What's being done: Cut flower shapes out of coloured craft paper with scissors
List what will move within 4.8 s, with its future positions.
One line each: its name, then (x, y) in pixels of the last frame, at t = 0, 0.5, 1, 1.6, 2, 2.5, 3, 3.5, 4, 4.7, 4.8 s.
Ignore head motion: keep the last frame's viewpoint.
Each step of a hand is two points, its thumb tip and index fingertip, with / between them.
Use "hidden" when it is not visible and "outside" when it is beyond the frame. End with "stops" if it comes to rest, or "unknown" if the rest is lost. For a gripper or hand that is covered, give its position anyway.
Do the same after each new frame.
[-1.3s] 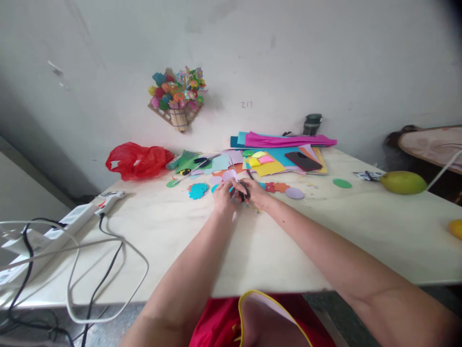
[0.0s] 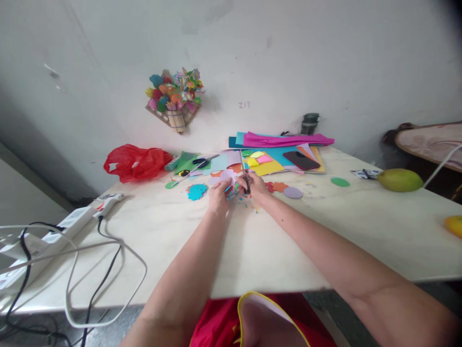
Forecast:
black-handled scissors: (244, 174) (248, 172) (247, 171) (243, 176) (240, 181) (237, 184) stops
lilac paper flower: (233, 181) (238, 185) (236, 182) (232, 180) (227, 177) (224, 176) stops
right hand: (231, 177)/(240, 179) (240, 179)/(246, 174) (242, 182)/(244, 174) (233, 185)/(240, 180) (229, 185)/(237, 188) (228, 189)/(234, 191) stops

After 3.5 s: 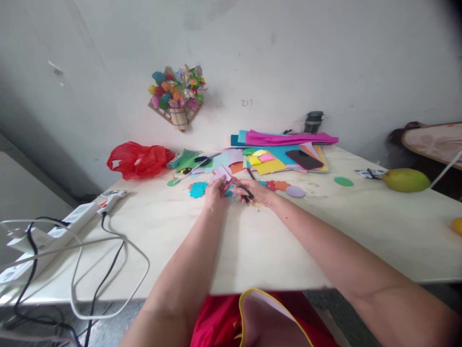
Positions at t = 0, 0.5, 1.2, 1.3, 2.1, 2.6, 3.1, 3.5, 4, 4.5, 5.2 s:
black-handled scissors: (238, 183) (238, 183) (238, 183) (238, 183) (238, 184) (238, 184) (239, 181) (239, 181) (239, 179) (239, 179) (247, 173)
lilac paper flower: (223, 173) (223, 174) (223, 174) (223, 174) (223, 174) (223, 174) (224, 174) (226, 175) (230, 176) (230, 177) (235, 180)
left hand: (226, 176)/(221, 177) (225, 176)/(221, 177) (225, 176)/(221, 177) (225, 176)/(221, 177) (226, 174)/(221, 180) (226, 173)/(220, 181) (226, 175)/(220, 180) (227, 177)/(223, 178) (231, 178)/(227, 179) (231, 177)/(226, 179) (235, 182)/(230, 182)
right hand: (228, 191)/(236, 193) (228, 191)/(236, 193) (228, 190)/(237, 192) (228, 190)/(237, 192) (229, 191)/(236, 191) (228, 191)/(237, 191) (228, 189)/(235, 188) (228, 188)/(236, 187) (229, 187)/(237, 185) (229, 188)/(236, 185) (235, 178)/(243, 174)

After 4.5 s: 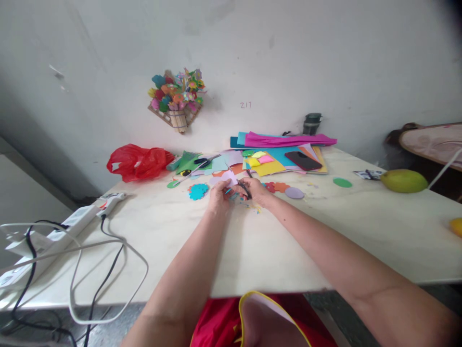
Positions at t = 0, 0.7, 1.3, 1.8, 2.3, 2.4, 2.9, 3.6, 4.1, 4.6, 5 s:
black-handled scissors: (238, 181) (247, 175) (248, 173) (245, 176) (241, 181) (240, 182) (238, 184) stops
lilac paper flower: (230, 178) (235, 182) (239, 185) (234, 180) (227, 176) (226, 177) (223, 177) stops
left hand: (231, 179)/(225, 180) (235, 183)/(229, 184) (239, 188)/(234, 188) (234, 183)/(228, 185) (227, 179)/(221, 183) stops
right hand: (228, 190)/(236, 187) (234, 180)/(243, 176) (243, 183)/(243, 175) (235, 185)/(241, 178) (230, 184)/(239, 188) (230, 186)/(238, 189) (229, 190)/(236, 192) stops

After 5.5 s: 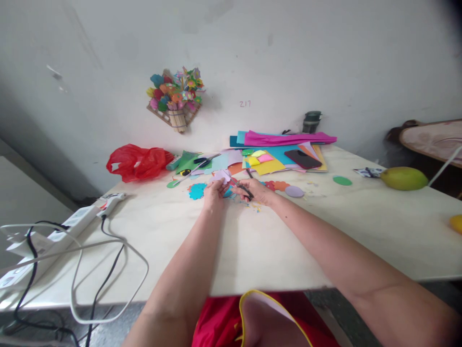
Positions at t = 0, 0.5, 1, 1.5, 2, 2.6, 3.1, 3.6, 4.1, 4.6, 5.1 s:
black-handled scissors: (238, 184) (238, 184) (238, 182) (238, 180) (238, 180) (238, 181) (247, 172) (247, 171) (244, 174) (242, 179) (243, 182)
lilac paper flower: (222, 176) (222, 176) (223, 177) (227, 178) (229, 178) (229, 178) (235, 182) (238, 186) (233, 179) (227, 175) (226, 174)
left hand: (224, 178)/(219, 181) (224, 178)/(220, 181) (225, 179)/(223, 177) (229, 179)/(228, 177) (230, 179)/(227, 179) (230, 179)/(227, 179) (236, 183)/(231, 183) (239, 189)/(236, 187) (234, 182)/(228, 185) (231, 175)/(225, 183) (230, 175)/(225, 179)
right hand: (228, 191)/(236, 191) (229, 192)/(236, 191) (229, 191)/(235, 188) (228, 190)/(235, 187) (228, 189)/(236, 186) (227, 188)/(236, 187) (234, 178)/(243, 175) (242, 182)/(243, 174) (237, 184)/(241, 177) (232, 185)/(241, 187) (234, 189)/(242, 191)

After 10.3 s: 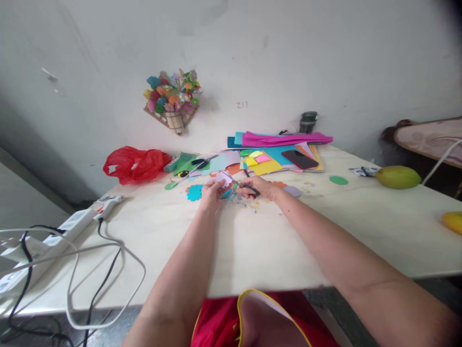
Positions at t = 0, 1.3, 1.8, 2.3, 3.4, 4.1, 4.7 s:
black-handled scissors: (241, 184) (240, 183) (238, 182) (240, 180) (243, 190) (244, 194) (244, 194)
lilac paper flower: (224, 179) (228, 180) (229, 180) (228, 179) (233, 182) stops
left hand: (226, 180)/(221, 183) (231, 183)/(230, 181) (232, 183)/(229, 184) (231, 181)/(226, 183) (236, 184)/(234, 185) stops
right hand: (235, 195)/(242, 194) (231, 193)/(238, 191) (229, 193)/(237, 190) (230, 188)/(239, 188) (246, 192)/(243, 192) (238, 188)/(238, 189) (237, 187)/(238, 188)

